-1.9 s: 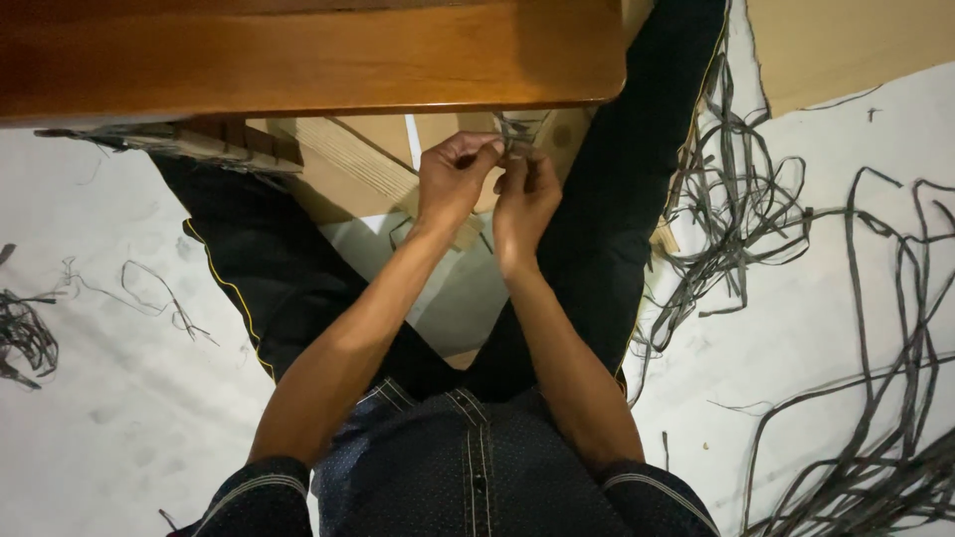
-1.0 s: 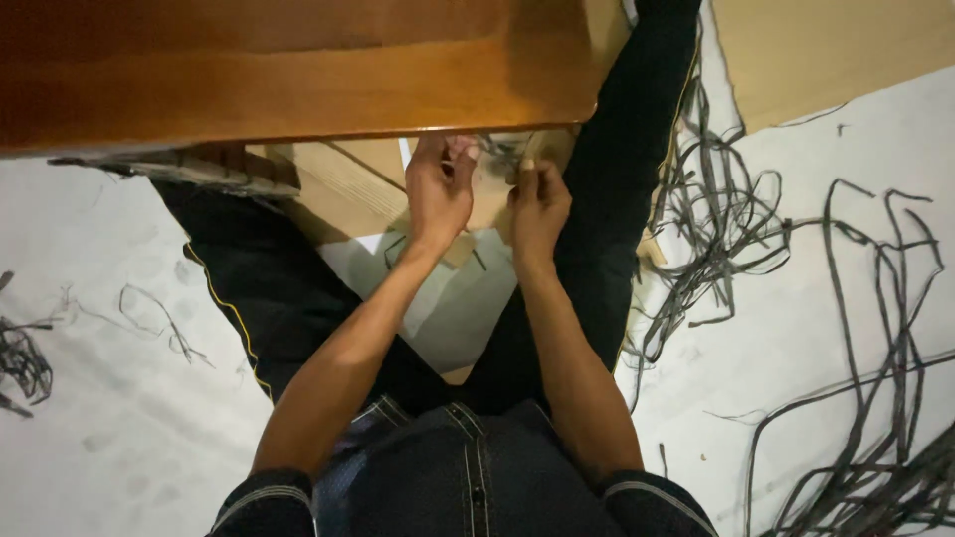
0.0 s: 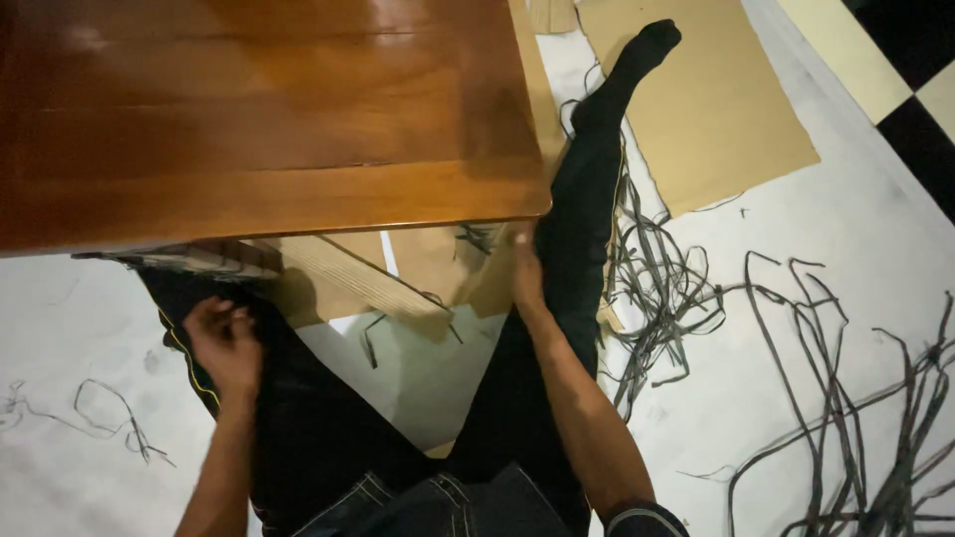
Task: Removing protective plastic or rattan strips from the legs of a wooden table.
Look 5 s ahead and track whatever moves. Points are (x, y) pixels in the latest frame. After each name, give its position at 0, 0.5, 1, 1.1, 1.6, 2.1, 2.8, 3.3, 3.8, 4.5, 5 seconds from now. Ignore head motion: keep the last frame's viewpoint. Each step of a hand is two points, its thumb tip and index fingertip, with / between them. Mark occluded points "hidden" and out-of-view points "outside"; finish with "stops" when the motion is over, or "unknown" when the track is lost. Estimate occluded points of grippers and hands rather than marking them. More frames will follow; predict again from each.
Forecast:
wooden table: (269, 107) (267, 130) (270, 152) (272, 155) (254, 138) (228, 97) (228, 97) (228, 97) (228, 97) (228, 97) (219, 121)
short dark plastic strip: hidden hidden hidden hidden hidden hidden (581, 338) (526, 262) (405, 311) (531, 248) (521, 240)
left hand: (240, 312)/(217, 302) (179, 286)/(195, 275) (144, 270)/(146, 260) (144, 273)/(150, 261) (136, 270)/(146, 259) (285, 322)/(260, 310) (348, 368)/(323, 355) (360, 358)/(347, 346) (416, 322)/(425, 317) (384, 250)/(395, 260) (413, 212)/(409, 195)
right hand: (509, 248)/(499, 242) (500, 236)/(491, 229) (457, 193)/(450, 188) (452, 184)/(445, 180) (489, 182)/(485, 179) (601, 360)/(601, 362) (586, 349)/(584, 354) (516, 285)/(512, 288) (410, 339)/(407, 326) (535, 256)/(525, 261) (460, 192)/(460, 184)

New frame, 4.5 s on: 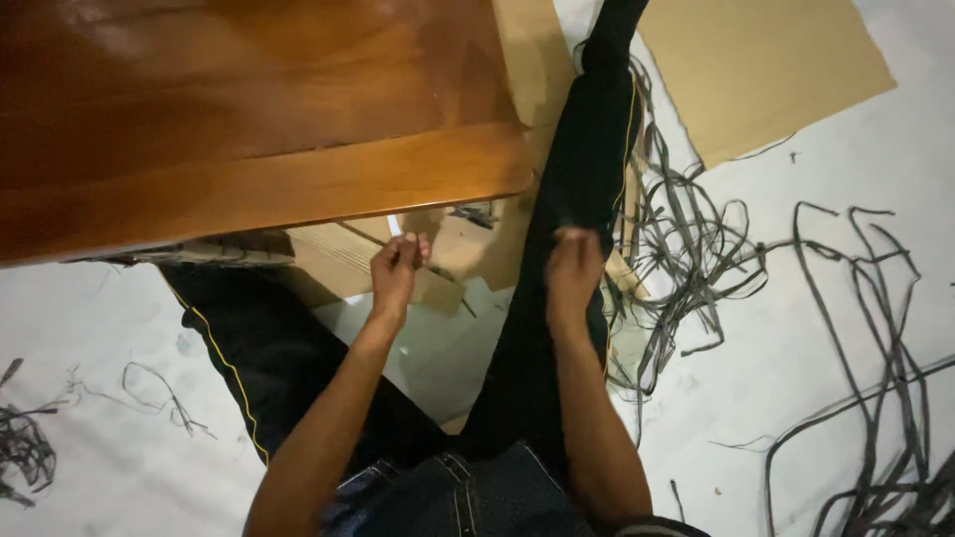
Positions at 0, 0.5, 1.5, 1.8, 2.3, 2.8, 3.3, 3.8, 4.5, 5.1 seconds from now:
wooden table: (251, 110) (248, 113) (276, 155) stops
short dark plastic strip: (564, 224) (553, 217) (474, 225) (482, 223) (468, 227) (479, 225) (480, 222) (481, 216) (488, 213) (478, 211)
left hand: (411, 235)/(424, 244) (440, 192)/(435, 174) (460, 224)/(463, 226) (475, 221)/(475, 220) (466, 216)/(465, 217) (472, 220)/(474, 222) (473, 221)/(474, 221) (472, 222)/(476, 214) (477, 222)/(479, 221) (477, 210)/(478, 226)
right hand: (569, 233)/(558, 238) (485, 170)/(485, 161) (490, 231)/(492, 234) (486, 239)/(482, 243) (466, 250)/(458, 250) (486, 235)/(496, 217) (481, 230)/(478, 228) (487, 222)/(486, 221) (518, 211)/(497, 212) (485, 213)/(478, 225)

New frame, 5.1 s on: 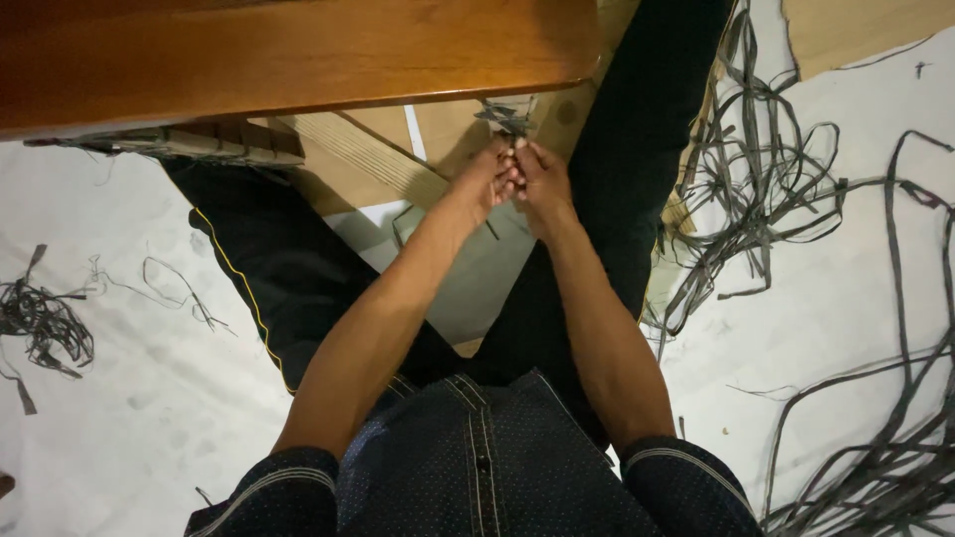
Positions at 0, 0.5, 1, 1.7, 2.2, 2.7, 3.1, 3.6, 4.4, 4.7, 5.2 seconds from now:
short dark plastic strip: (510, 140) (514, 144) (520, 142) (512, 123) (500, 126) (509, 124) stops
left hand: (509, 140)/(508, 158) (505, 154)/(519, 154) (505, 158)/(509, 151) (492, 145)/(488, 145) (501, 150)/(499, 148) (513, 134)/(506, 129) (507, 132)/(508, 133) (509, 127)/(514, 131) (519, 125)/(508, 141) (509, 130)/(512, 138) (503, 134)/(504, 135)
right hand: (518, 142)/(509, 156) (519, 145)/(513, 150) (536, 145)/(538, 141) (539, 101)/(543, 103) (509, 132)/(507, 134) (522, 139)/(520, 127) (530, 129)/(527, 114) (533, 128)/(529, 117) (533, 120)/(529, 109) (527, 120)/(527, 117) (525, 121)/(525, 118)

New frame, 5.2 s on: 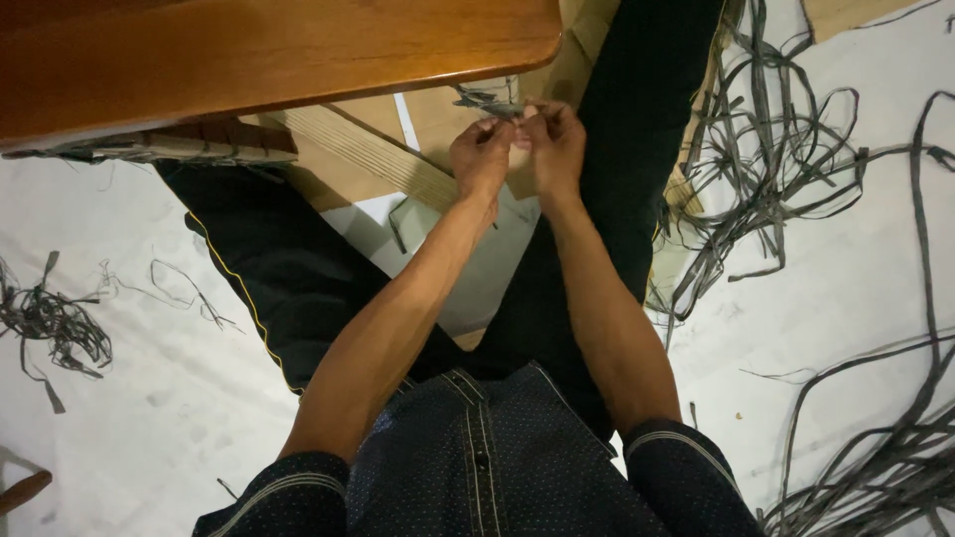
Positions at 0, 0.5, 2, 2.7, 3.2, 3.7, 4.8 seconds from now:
short dark plastic strip: (513, 113) (515, 113) (514, 115) (493, 118) (493, 118) (493, 118) hidden
left hand: (506, 124)/(507, 124) (510, 123)/(512, 128) (516, 128)/(517, 130) (433, 187)/(433, 188) (439, 236)/(437, 235) (467, 250)/(467, 250) (522, 220)/(530, 240)
right hand: (528, 109)/(529, 105) (537, 107)/(538, 104) (530, 120)/(525, 128) (554, 149)/(561, 129) (657, 231)/(668, 235) (661, 243)/(656, 250) (505, 296)/(511, 283)

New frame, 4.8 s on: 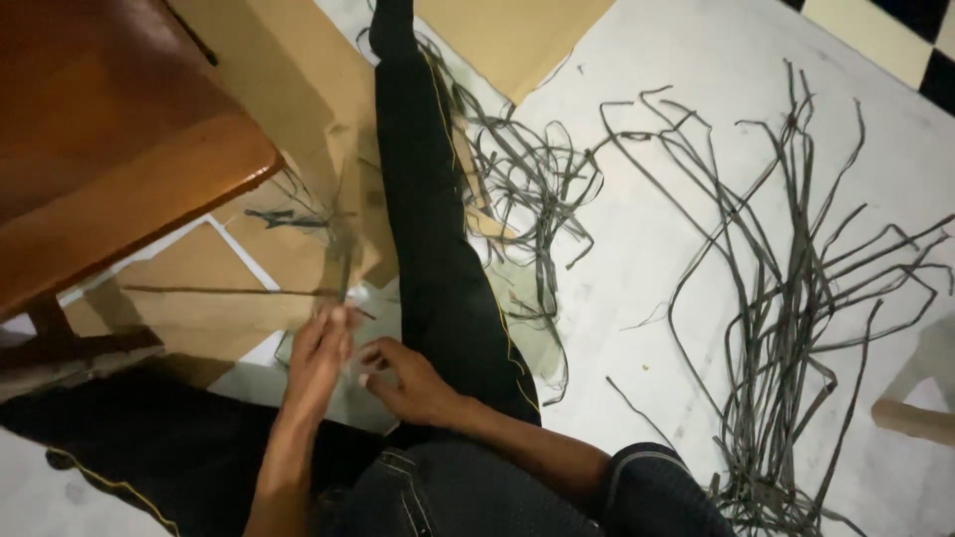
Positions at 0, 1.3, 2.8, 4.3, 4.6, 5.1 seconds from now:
wooden table: (104, 142) (104, 142) (26, 270) (3, 244) stops
left hand: (336, 309)/(357, 321) (283, 332)/(305, 341) (263, 256)/(260, 246) (283, 253)/(284, 246) (269, 254)/(270, 245) (266, 233)/(271, 218)
right hand: (364, 378)/(366, 365) (345, 372)/(344, 374) (335, 191)/(330, 197) (288, 231)/(282, 232) (287, 238)/(277, 228) (278, 234)/(277, 233)

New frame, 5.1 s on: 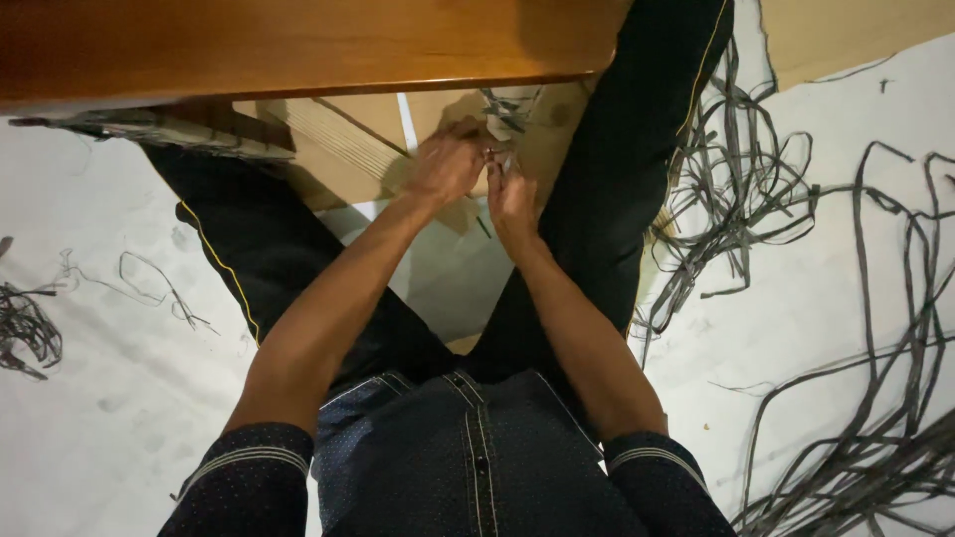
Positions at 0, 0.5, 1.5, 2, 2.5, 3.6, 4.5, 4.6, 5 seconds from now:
left hand: (485, 154)/(497, 142) (494, 156)/(484, 146) (482, 147)/(476, 139) (458, 146)/(459, 153) (468, 148)/(463, 150) (500, 143)/(506, 149) (494, 146)/(502, 154) (495, 143)/(499, 150) (500, 142)/(506, 153)
right hand: (493, 162)/(491, 159) (495, 164)/(500, 170) (543, 138)/(540, 140) (535, 142)/(536, 144) (501, 147)/(494, 147) (519, 143)/(521, 146) (515, 140)/(510, 145) (513, 140)/(509, 144) (505, 150)/(503, 149)

